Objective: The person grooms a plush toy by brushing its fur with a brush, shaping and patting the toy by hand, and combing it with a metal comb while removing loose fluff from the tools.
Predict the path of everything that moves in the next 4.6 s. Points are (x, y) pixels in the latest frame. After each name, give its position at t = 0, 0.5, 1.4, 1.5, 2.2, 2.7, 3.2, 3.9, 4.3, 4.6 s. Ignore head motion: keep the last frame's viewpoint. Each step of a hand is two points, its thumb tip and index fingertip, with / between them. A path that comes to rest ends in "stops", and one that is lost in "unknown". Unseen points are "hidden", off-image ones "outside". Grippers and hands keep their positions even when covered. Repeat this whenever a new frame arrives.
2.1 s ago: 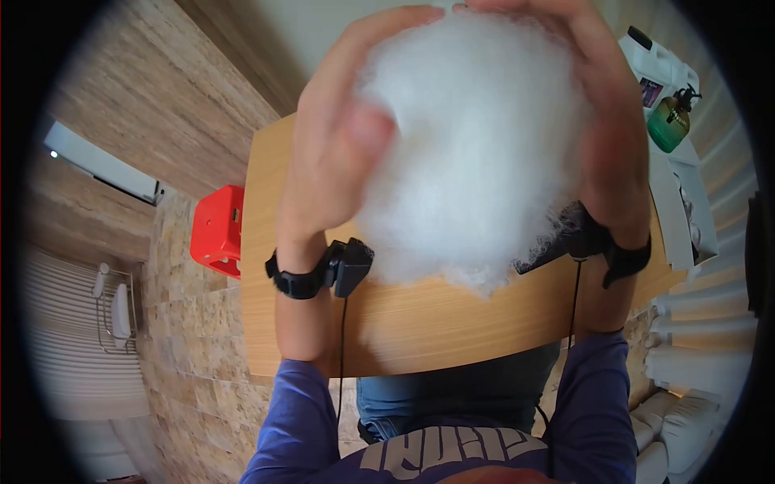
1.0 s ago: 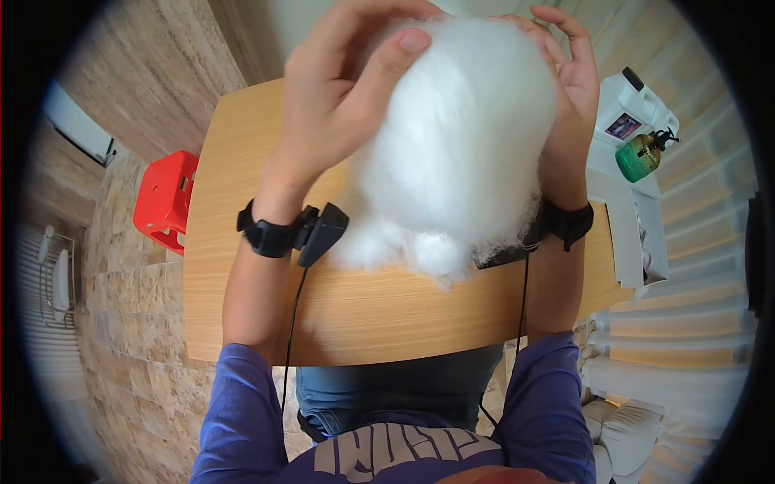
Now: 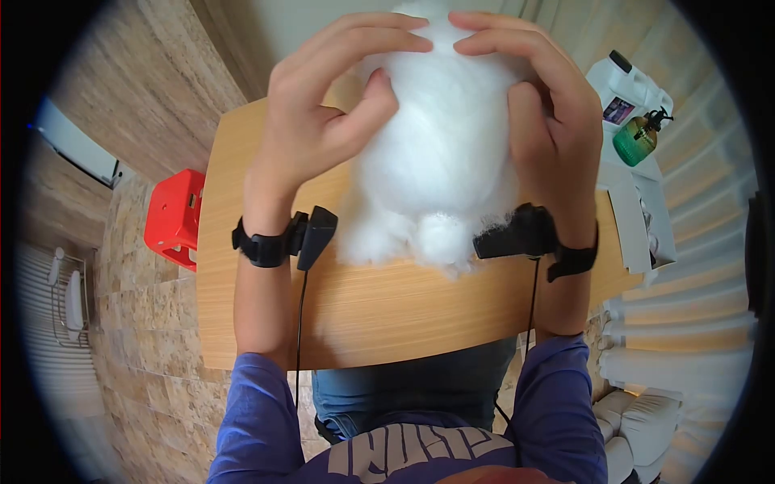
white fluffy plush toy dog: (436, 145) (445, 139) (441, 134) (440, 133) (405, 130) (448, 123) (443, 133) (444, 158) (465, 180) (479, 185)
left hand: (373, 73)/(402, 43) (450, 123)/outside (361, 49)/(352, 21) (376, 48)/(384, 38) (337, 45)/outside (380, 60)/(382, 51) (393, 118)/(398, 103) (407, 202)/(394, 190) (497, 144)/(505, 110) (458, 196)/(464, 143)
right hand: (514, 70)/(477, 26) (567, 57)/outside (525, 55)/(503, 43) (496, 47)/(473, 48) (560, 86)/(502, 34) (482, 74)/(464, 63) (539, 96)/(506, 78) (501, 202)/(459, 166) (555, 68)/(523, 51) (568, 77)/(529, 53)

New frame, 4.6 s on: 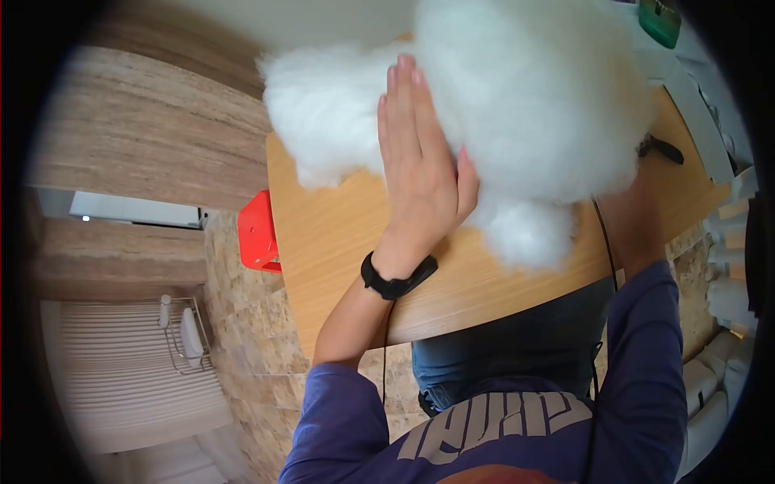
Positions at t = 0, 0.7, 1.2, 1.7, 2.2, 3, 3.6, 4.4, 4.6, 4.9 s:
white fluffy plush toy dog: (466, 121) (478, 133) (461, 125) (459, 132) (561, 106) (424, 128) (322, 190) (387, 124) (418, 126) (415, 129)
left hand: (456, 140)/(433, 84) (426, 158)/(353, 73) (408, 223)/(420, 202) (355, 109)/(343, 67) (335, 177)/(320, 148) (305, 113)/(285, 89) (223, 177)/(211, 156) (264, 124)/(286, 113) (262, 122)/(296, 119) (264, 133)/(290, 127)
right hand: outside outside outside outside outside outside (343, 16)/outside (299, 113)/(326, 91) (308, 115)/(336, 95) (314, 149)/(334, 105)

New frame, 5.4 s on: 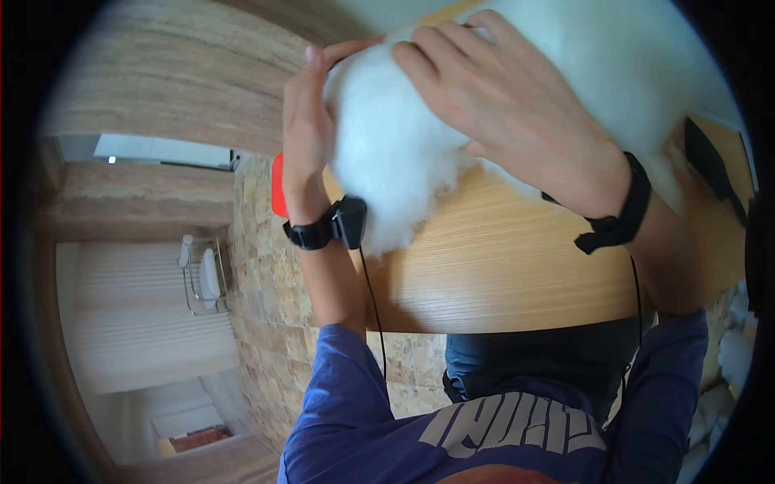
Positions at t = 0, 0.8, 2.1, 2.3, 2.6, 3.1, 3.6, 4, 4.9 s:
white fluffy plush toy dog: (515, 103) (490, 98) (498, 115) (501, 107) (495, 105) (500, 112) (510, 110) (507, 119) (522, 108)
left hand: (309, 49)/(375, 46) (280, 67)/(292, 35) (333, 142)/(317, 105) (370, 140)/(326, 99) (368, 151)/(368, 118) (317, 139)/(318, 134) (409, 159)/(375, 114) (395, 180)/(351, 122) (401, 150)/(382, 129)
right hand: (462, 87)/(433, 52) (455, 69)/(438, 46) (466, 85)/(447, 49) (462, 75)/(439, 43) (464, 77)/(437, 42) (470, 77)/(448, 45) (468, 81)/(447, 44) (469, 87)/(455, 49) (454, 68)/(445, 30)

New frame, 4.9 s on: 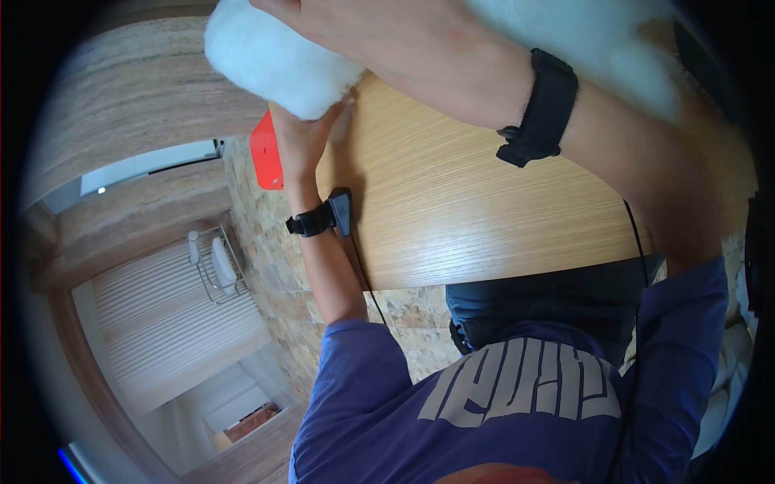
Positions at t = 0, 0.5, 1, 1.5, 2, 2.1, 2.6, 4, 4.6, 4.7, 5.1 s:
white fluffy plush toy dog: (460, 15) (436, 31) (427, 42) (431, 34) (422, 37) (415, 34) (416, 27) (427, 14) (341, 31) (342, 35) (329, 25)
left hand: (341, 95)/(317, 80) (334, 124)/(317, 91) (275, 117)/(269, 109) (252, 112)/(270, 112) (299, 147)/(301, 155) (300, 151)/(304, 156) (234, 132)/(246, 132) (300, 105)/(298, 98) (270, 108)/(275, 106) (263, 114)/(268, 114) (256, 124)/(256, 121)
right hand: outside outside outside outside outside outside outside outside (378, 1)/outside (393, 9)/outside (380, 16)/outside

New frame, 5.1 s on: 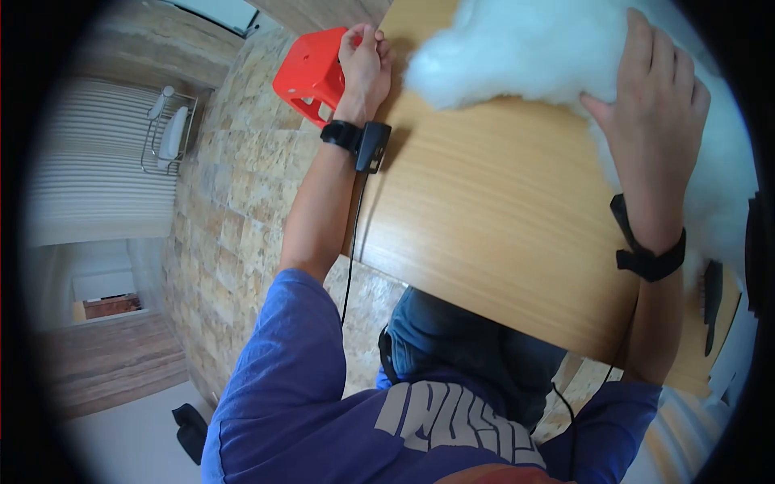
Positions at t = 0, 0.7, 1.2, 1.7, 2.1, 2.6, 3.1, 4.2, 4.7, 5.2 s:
white fluffy plush toy dog: (593, 60) (621, 67) (619, 64) (618, 69) (621, 78) stops
left hand: (370, 27)/(372, 25) (358, 26)/(356, 23) (375, 21)/(381, 26) (396, 30)/(401, 51) (356, 34)/(369, 42) (359, 26)/(367, 30) (313, 32)/(324, 35) (350, 19)/(368, 34) (373, 23)/(381, 21) (379, 22)/(383, 25)
right hand: (614, 94)/(636, 19) (606, 89)/(648, 19) (609, 85)/(649, 18) (611, 88)/(650, 19) (615, 101)/(651, 31) stops

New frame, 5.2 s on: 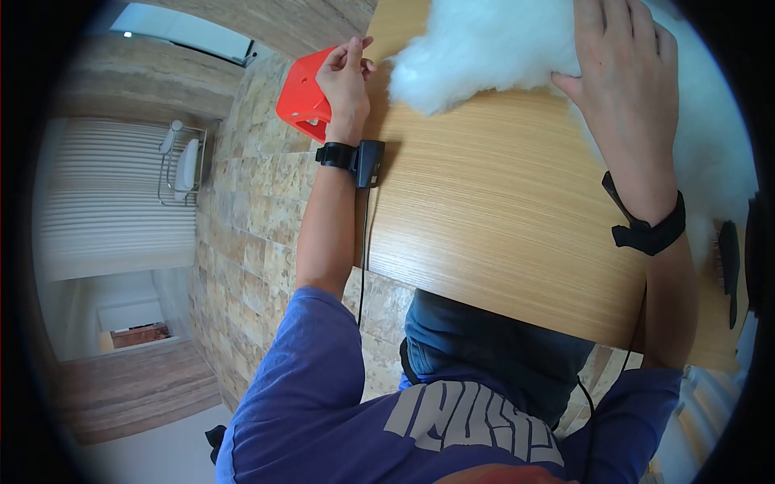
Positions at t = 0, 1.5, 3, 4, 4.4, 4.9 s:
left hand: (354, 41)/(359, 43) (338, 41)/(355, 64) (374, 41)/(376, 36) (403, 47)/(399, 64) (363, 42)/(377, 66) (381, 28)/(415, 28)

